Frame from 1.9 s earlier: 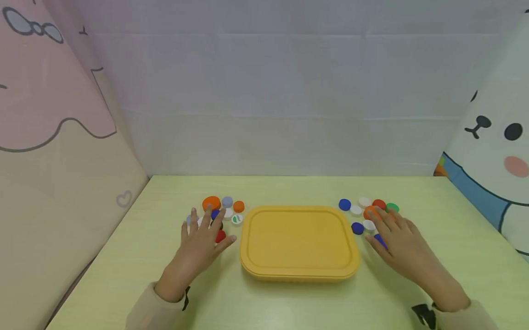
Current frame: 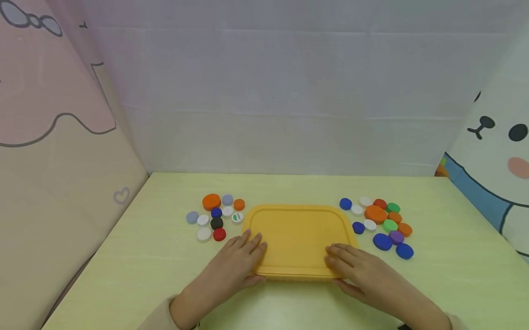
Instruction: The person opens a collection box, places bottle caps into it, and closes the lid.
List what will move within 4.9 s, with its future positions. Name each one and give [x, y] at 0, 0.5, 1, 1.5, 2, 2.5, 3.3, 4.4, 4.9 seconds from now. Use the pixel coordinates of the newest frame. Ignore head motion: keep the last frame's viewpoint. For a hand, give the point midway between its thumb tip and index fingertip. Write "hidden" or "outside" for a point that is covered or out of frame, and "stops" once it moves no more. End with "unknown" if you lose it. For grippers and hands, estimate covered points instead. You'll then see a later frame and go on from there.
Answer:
yellow plastic box lid: [300, 239] [300, 238] [300, 238] [301, 235] [301, 229] [300, 217] [299, 186] [297, 182] [295, 186]
left hand: [264, 264] [262, 266] [260, 271] [259, 263] [259, 252] [251, 218] [256, 189] [257, 181] [255, 186]
right hand: [327, 271] [326, 272] [327, 273] [332, 267] [343, 249] [348, 228] [340, 177] [326, 160] [321, 169]

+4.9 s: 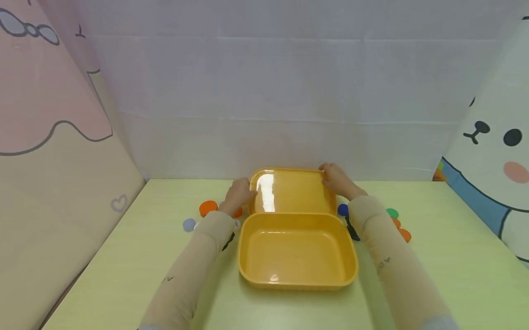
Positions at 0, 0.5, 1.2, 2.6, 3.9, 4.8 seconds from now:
small blue bottle cap: [356, 234] [356, 234] [356, 234] [356, 234] [356, 232] [335, 221]
left hand: [252, 192] [252, 203] [253, 202] [250, 227] [246, 226] [245, 228]
right hand: [319, 175] [317, 183] [318, 182] [358, 224] [355, 232] [334, 223]

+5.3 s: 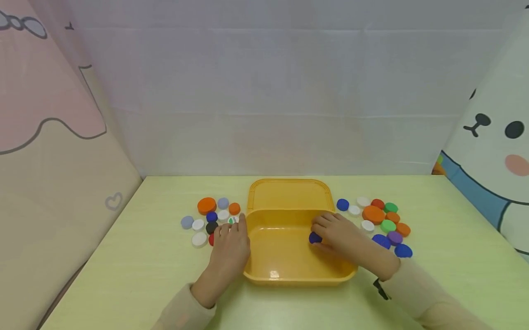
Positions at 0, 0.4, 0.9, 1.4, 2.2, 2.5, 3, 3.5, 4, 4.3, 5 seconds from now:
small blue bottle cap: [315, 237] [310, 246] stops
white bottle cap: [367, 225] [367, 225] [367, 225] [367, 225] [367, 225] [367, 225] [368, 224] [366, 220] [348, 210] [327, 221] [306, 257]
right hand: [312, 240] [307, 248] [311, 247] [324, 223] [362, 212] [363, 221] [366, 227] [363, 221] [346, 210] [327, 221] [303, 257]

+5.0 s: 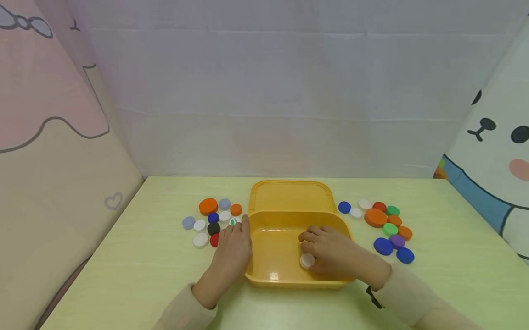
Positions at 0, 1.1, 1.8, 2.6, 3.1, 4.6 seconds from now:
small blue bottle cap: [344, 207] [344, 207] [344, 207] [344, 207] [346, 206] [311, 228]
right hand: [305, 260] [317, 228] [346, 202] [346, 208] [346, 209] [312, 230]

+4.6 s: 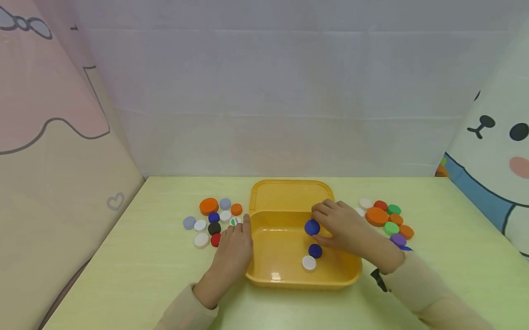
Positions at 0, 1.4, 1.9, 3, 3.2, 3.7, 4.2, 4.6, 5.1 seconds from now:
small blue bottle cap: [312, 227] [302, 244] stops
white bottle cap: [360, 212] [360, 212] [360, 212] [360, 212] [358, 212] [358, 212] [359, 210] [350, 210] [331, 221]
right hand: [312, 229] [305, 242] [321, 221] [362, 213] [361, 214] [359, 215] [359, 213] [351, 214] [333, 223]

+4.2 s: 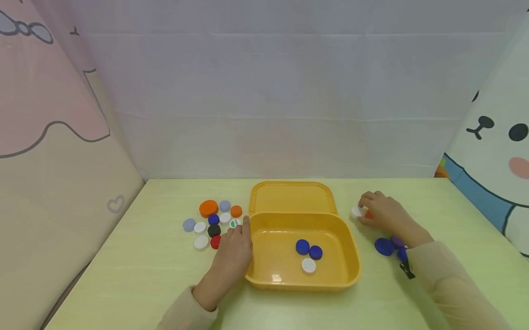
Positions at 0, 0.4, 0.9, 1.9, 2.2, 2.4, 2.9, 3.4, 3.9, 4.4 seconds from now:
white bottle cap: [358, 212] [349, 212] [330, 222] [316, 235] stops
right hand: [359, 214] [350, 215] [332, 225] [317, 240] [316, 241] [316, 242] [319, 236] [346, 223] [373, 234] [384, 249]

